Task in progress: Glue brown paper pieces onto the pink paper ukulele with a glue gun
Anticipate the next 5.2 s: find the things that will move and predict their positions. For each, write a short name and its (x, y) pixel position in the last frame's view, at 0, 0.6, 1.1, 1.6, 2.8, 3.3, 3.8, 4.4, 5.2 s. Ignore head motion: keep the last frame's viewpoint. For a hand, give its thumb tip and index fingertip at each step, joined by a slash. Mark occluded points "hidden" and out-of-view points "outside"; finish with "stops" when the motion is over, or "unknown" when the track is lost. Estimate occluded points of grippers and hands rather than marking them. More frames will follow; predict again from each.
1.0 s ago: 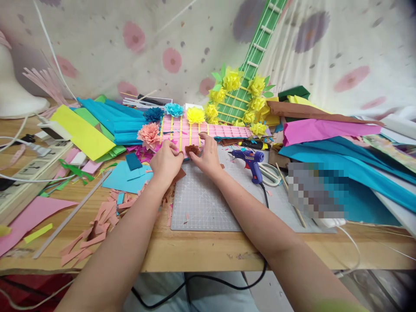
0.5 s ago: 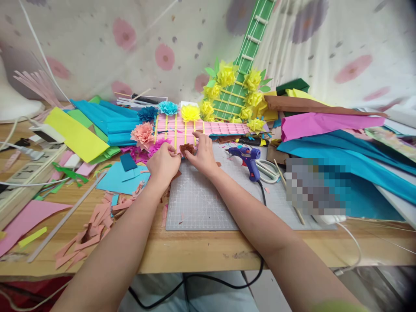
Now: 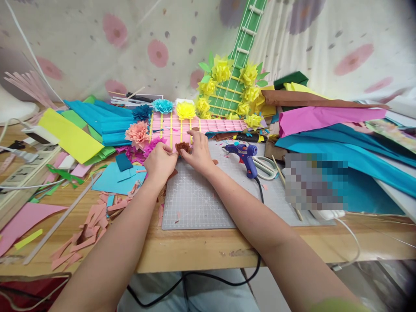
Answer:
blue hot glue gun: (246, 153) (246, 153) (246, 153) (246, 153) (246, 153) (246, 153) (247, 153) (255, 156) (255, 156)
left hand: (176, 153)/(170, 152) (174, 152)/(171, 153) (170, 154)/(170, 150) (173, 154)/(169, 148) (174, 152)/(170, 141) (206, 169)/(213, 160) (203, 163)/(208, 156) (206, 162)/(207, 148) (218, 166)/(213, 164)
right hand: (182, 149)/(185, 133) (183, 149)/(186, 133) (182, 149)/(185, 133) (183, 149)/(185, 134) (197, 132)/(201, 117) (264, 132)/(260, 133) (241, 147)/(239, 147) (242, 152)/(249, 143) (216, 164)/(220, 154)

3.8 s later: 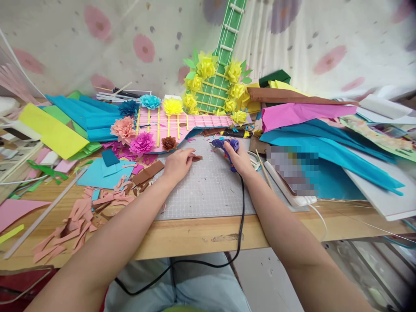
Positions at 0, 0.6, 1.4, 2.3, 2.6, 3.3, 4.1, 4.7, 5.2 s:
blue hot glue gun: (229, 146) (226, 146) (226, 146) (226, 146) (228, 146) (221, 153) (219, 153) (227, 147) (223, 147)
small brown paper piece: hidden hidden (198, 159) (196, 158) (195, 158) (193, 158) (193, 158) (196, 158) (148, 131)
left hand: (190, 158)/(195, 151) (192, 156)/(192, 142) (203, 160)/(199, 158) (198, 157)/(195, 157) (193, 156)/(191, 157) (189, 156)/(187, 157) (190, 156)/(188, 158) (193, 157)/(192, 158) (149, 130)/(148, 130)
right hand: (224, 142)/(224, 142) (223, 145)/(230, 137) (201, 158)/(205, 149) (227, 142)/(236, 133) (216, 151)/(222, 149) (212, 158)/(218, 163) (210, 159)/(215, 162) (215, 149)/(220, 157) (220, 141)/(237, 124)

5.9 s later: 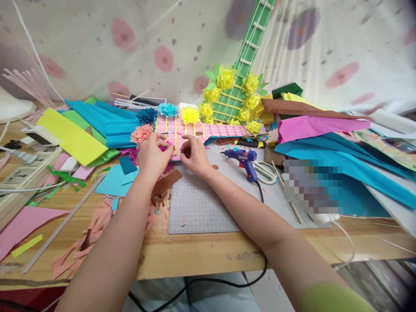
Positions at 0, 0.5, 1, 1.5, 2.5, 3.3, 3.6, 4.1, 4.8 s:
small brown paper piece: (170, 146) (178, 155) (180, 153) hidden hidden hidden hidden hidden hidden
left hand: (172, 148)/(166, 142) (176, 154)/(176, 149) (176, 153)/(176, 151) (177, 149)/(176, 149) (174, 147)/(176, 147) (174, 148)/(176, 144) (169, 146)/(171, 132) (210, 165)/(216, 159) (213, 167)/(212, 165)
right hand: (184, 155)/(180, 139) (188, 154)/(185, 140) (188, 152)/(184, 141) (188, 153)/(184, 140) (183, 156)/(181, 136) (185, 155)/(183, 136) (184, 156)/(182, 137) (265, 134)/(256, 137) (232, 161)/(234, 156)

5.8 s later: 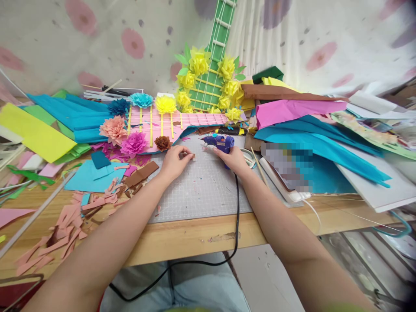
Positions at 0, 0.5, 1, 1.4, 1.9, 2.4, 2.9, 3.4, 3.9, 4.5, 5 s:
blue hot glue gun: (221, 142) (217, 149) (217, 148) (215, 150) (214, 150) (215, 149) (214, 150) (217, 148) (219, 140) stops
small brown paper piece: (189, 156) (189, 155) (185, 153) (189, 156) (189, 156) (189, 156) (189, 156) (186, 154) (182, 152) (184, 153) (181, 150)
left hand: (192, 155)/(190, 156) (186, 153)/(180, 148) (185, 151)/(177, 145) (186, 153)/(178, 146) (186, 153)/(178, 146) (187, 153)/(179, 147) (187, 153)/(179, 147) (186, 151)/(178, 146) (180, 155)/(177, 142) (182, 160)/(182, 135) (175, 149)/(168, 138)
right hand: (212, 149)/(217, 154) (210, 156)/(217, 163) (210, 154)/(217, 161) (206, 157)/(211, 158) (206, 156)/(212, 159) (207, 155)/(216, 162) (206, 157)/(213, 160) (209, 153)/(218, 161) (212, 143)/(222, 135) (185, 156)/(182, 147) (183, 149)/(189, 143)

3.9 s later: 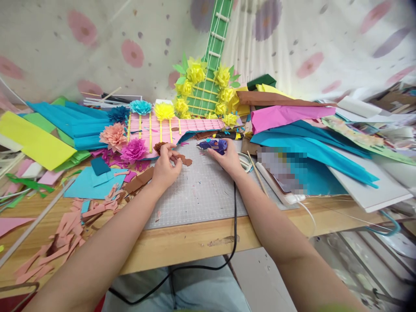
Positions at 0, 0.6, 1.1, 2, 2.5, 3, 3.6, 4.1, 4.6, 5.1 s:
small brown paper piece: (181, 158) (182, 159) (180, 156) (183, 152) (184, 151) (172, 147) (167, 148) stops
left hand: (179, 161)/(176, 148) (181, 165)/(180, 141) (174, 155)/(167, 144) (148, 140)/(146, 132) (172, 150)/(173, 140) (163, 147)/(164, 144) stops
right hand: (210, 148)/(219, 140) (184, 161)/(181, 153) (182, 154)/(188, 148) (184, 150)/(189, 142) (186, 150)/(191, 142) (176, 146)/(177, 137) (172, 147)/(171, 139) (169, 147)/(173, 138) (171, 151)/(167, 141) (169, 151)/(166, 140)

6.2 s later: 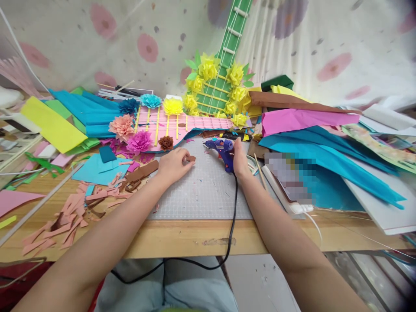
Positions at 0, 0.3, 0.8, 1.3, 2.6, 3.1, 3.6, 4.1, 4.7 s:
blue hot glue gun: (224, 149) (221, 146) (221, 145) (224, 146) (213, 145) (213, 145) (211, 145) (211, 145) (224, 150)
left hand: (193, 161)/(189, 159) (192, 162)/(188, 160) (191, 161)/(189, 160) (191, 163)/(188, 161) (193, 157)/(193, 160) (196, 163)/(195, 155) (192, 157)/(194, 155) (193, 157)/(186, 151) (188, 159)/(178, 150)
right hand: (234, 138)/(220, 148) (211, 151)/(217, 148) (213, 151)/(218, 152) (215, 148)/(220, 152) (198, 155)/(208, 150) (198, 157)/(206, 151) (197, 158)/(205, 152) (197, 158)/(204, 153) (219, 156)/(221, 162)

